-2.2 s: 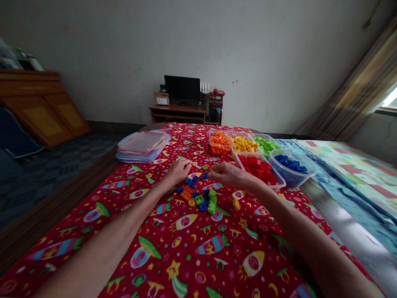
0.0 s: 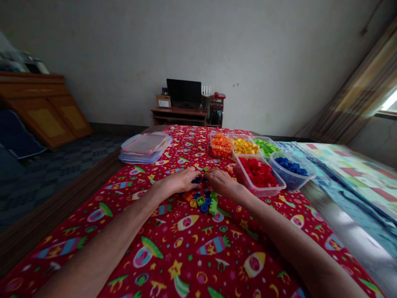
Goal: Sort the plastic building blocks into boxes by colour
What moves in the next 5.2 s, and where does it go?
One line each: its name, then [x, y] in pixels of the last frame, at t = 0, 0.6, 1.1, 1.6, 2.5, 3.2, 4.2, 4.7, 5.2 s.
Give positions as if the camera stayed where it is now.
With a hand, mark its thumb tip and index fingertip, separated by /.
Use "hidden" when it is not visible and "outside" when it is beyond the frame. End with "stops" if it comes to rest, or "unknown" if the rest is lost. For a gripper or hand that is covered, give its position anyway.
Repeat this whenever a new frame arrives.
handful of blue blocks: [197, 180] [197, 180] [209, 179] hidden hidden [221, 172] [226, 159] hidden hidden
left hand: [198, 187]/[200, 180] [193, 176]/[197, 176] [209, 165]/[215, 154] [196, 185]/[198, 177] [207, 164]/[207, 159] [203, 180]/[207, 178] [199, 164]/[202, 165] [191, 168]/[196, 171] [190, 170]/[195, 171]
right hand: [211, 182]/[205, 181] [210, 174]/[205, 174] [209, 164]/[204, 168] [209, 172]/[207, 177] unknown

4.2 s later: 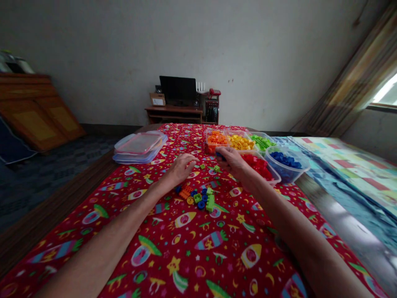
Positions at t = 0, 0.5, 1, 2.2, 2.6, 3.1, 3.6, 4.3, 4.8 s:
handful of blue blocks: [202, 200] [202, 200] [202, 200] hidden hidden [216, 176] [216, 179] [215, 182] [251, 150]
small green block: [197, 198] [197, 198] [197, 198] [197, 198] [195, 194] [195, 182] hidden hidden [198, 192]
left hand: [194, 162]/[198, 163] [187, 167]/[192, 169] [186, 168]/[192, 169] [187, 177]/[194, 179] [194, 189]/[200, 191] [193, 179]/[196, 182] [198, 172]/[200, 173] [220, 174]/[223, 174] [200, 159]/[204, 162]
right hand: [216, 148]/[222, 155] [278, 138]/[282, 144] [206, 180]/[206, 183] [217, 175]/[217, 178] [227, 190]/[227, 191] [210, 172]/[217, 180] [200, 186]/[209, 192] [209, 168]/[208, 173] [244, 140]/[248, 145]

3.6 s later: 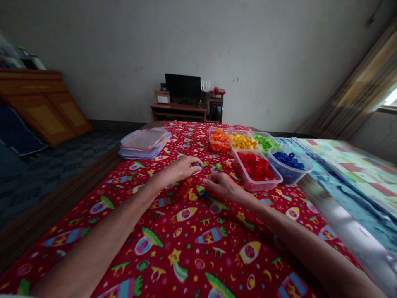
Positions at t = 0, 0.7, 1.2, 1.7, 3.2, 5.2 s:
handful of blue blocks: [218, 176] [217, 179] [254, 148] hidden hidden hidden
long green block: [233, 193] [233, 193] [233, 193] [233, 193] [239, 141] hidden
small green block: hidden hidden [200, 189] [200, 189] [209, 170] hidden
left hand: [201, 169]/[202, 170] [222, 171]/[225, 172] [203, 156]/[207, 159] [200, 162]/[204, 164] [213, 174]/[215, 172] [198, 163]/[198, 154]
right hand: [202, 183]/[211, 189] [211, 165]/[210, 170] [247, 138]/[251, 143] [302, 130]/[293, 138] [236, 144]/[235, 145] [234, 143]/[232, 146]

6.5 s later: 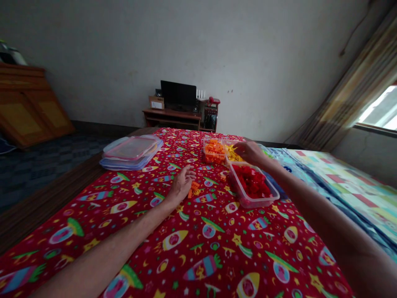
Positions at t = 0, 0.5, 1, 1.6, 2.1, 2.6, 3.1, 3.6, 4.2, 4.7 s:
yellow ring block: [197, 192] [216, 171] [233, 152] hidden hidden hidden hidden hidden hidden hidden
handful of orange blocks: [193, 190] [192, 189] [192, 191] [192, 190] [198, 179] [204, 169] [210, 158] hidden hidden hidden
left hand: [191, 178]/[193, 168] [194, 192]/[198, 186] [194, 192]/[199, 187] [192, 196]/[200, 183] [186, 179]/[189, 175] [184, 179]/[190, 179] stops
right hand: [238, 152]/[235, 152] [196, 195]/[197, 191] [233, 155]/[232, 155] [217, 187]/[213, 184] [191, 195]/[193, 188] [199, 189]/[200, 187] [212, 164]/[211, 167] [215, 128]/[218, 131] [223, 172]/[223, 180] [242, 171]/[235, 164]

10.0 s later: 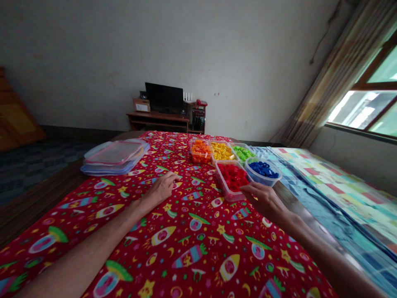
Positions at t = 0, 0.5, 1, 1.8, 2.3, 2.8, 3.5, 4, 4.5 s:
clear box of red blocks: [234, 180] [235, 180] [236, 182] [226, 186] stops
clear rectangular lid: [116, 151] [116, 151] [116, 151] [116, 151] [117, 152] [119, 152] [117, 147] [186, 158] [188, 158]
left hand: [172, 182]/[180, 182] [171, 182]/[180, 182] [167, 178]/[177, 177] [118, 165]/[120, 165] unknown
right hand: [245, 193]/[239, 194] [238, 197]/[236, 202] [238, 198]/[237, 203] [227, 209]/[225, 212] [227, 209]/[223, 209] [228, 211]/[222, 210] [232, 196]/[222, 192] [198, 149]/[203, 158] [202, 153]/[206, 160]

